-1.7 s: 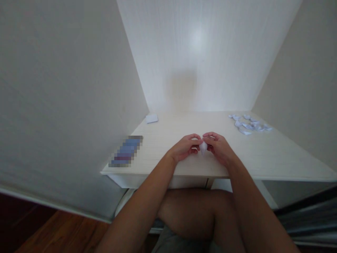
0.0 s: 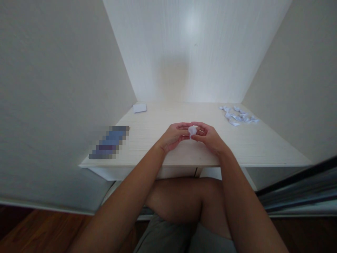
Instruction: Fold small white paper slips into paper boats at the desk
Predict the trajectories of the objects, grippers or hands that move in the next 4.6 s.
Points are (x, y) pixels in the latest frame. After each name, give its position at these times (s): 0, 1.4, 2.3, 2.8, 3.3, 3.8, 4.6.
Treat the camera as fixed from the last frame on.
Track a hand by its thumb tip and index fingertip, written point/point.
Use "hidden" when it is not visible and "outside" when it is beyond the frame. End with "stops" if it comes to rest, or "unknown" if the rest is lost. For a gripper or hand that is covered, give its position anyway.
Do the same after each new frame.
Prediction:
small folded white paper slip: (192, 131) (190, 126) (190, 124) (190, 124) (190, 126) stops
right hand: (192, 138)/(191, 125) (191, 131)/(190, 121) (192, 128)/(190, 121) stops

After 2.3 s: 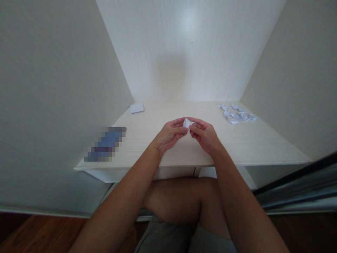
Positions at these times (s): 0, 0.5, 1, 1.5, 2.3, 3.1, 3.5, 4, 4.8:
right hand: (189, 128)/(188, 120) (189, 130)/(188, 123) (190, 128)/(189, 126) (189, 127)/(189, 126) (190, 127)/(188, 129) (193, 127)/(193, 128) (192, 128)/(192, 132) (193, 127)/(193, 132) (190, 131)/(190, 130)

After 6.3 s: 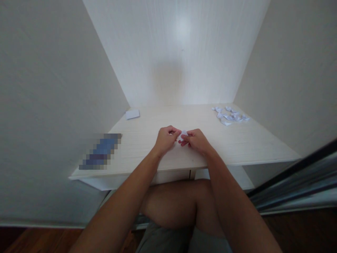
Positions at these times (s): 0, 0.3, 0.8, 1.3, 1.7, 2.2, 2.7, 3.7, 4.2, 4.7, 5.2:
left hand: (182, 133)/(181, 135) (183, 131)/(182, 135) (183, 131)/(182, 132) (183, 130)/(181, 133) (179, 129)/(178, 131) (181, 129)/(179, 133) (185, 134)/(182, 131) (188, 136)/(186, 133) (188, 136)/(186, 133) (184, 130)/(184, 130) (185, 129)/(183, 127)
right hand: (182, 137)/(181, 142) (182, 135)/(180, 139) (184, 132)/(181, 135) (182, 133)/(181, 136) (183, 132)/(181, 137) (184, 132)/(182, 136) (187, 131)/(186, 135) (188, 130)/(188, 128) (188, 130)/(188, 129) (184, 133)/(185, 129) (185, 129)/(186, 130)

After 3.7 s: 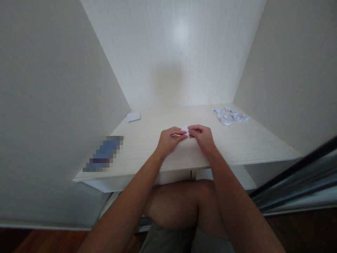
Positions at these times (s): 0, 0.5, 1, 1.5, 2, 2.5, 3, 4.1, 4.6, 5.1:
left hand: (188, 137)/(187, 134) (188, 137)/(187, 134) (184, 131)/(184, 131) (185, 130)/(183, 128) (183, 130)/(181, 128) (184, 131)/(181, 130) (184, 132)/(181, 131) (182, 130)/(181, 128) stops

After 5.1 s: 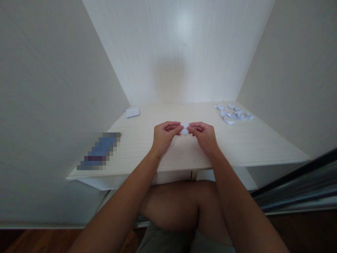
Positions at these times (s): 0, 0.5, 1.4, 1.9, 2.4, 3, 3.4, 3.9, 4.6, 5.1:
left hand: (184, 127)/(181, 125) (184, 128)/(181, 126) (186, 132)/(182, 127) (185, 133)/(180, 127) (185, 133)/(180, 128) (183, 131)/(180, 126) (182, 130)/(179, 125) (188, 135)/(189, 131) (187, 136)/(185, 128) (186, 134)/(184, 127)
right hand: (187, 128)/(188, 126) (186, 129)/(188, 128) (185, 131)/(187, 129) (186, 132)/(187, 137) (188, 132)/(188, 135) (187, 133)/(187, 135) (186, 133)/(187, 137) (188, 132)/(191, 131) (186, 134)/(186, 130) (186, 132)/(185, 129)

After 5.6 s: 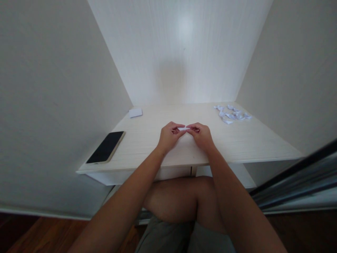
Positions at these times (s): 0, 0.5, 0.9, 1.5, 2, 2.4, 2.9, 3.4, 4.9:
right hand: (187, 130)/(186, 129) (188, 129)/(188, 129) (186, 128)/(187, 128) (186, 128)/(186, 129) (187, 128)/(186, 129) (187, 129)/(186, 129) (185, 129)/(185, 128) (186, 129)/(186, 130) (188, 132)/(188, 136)

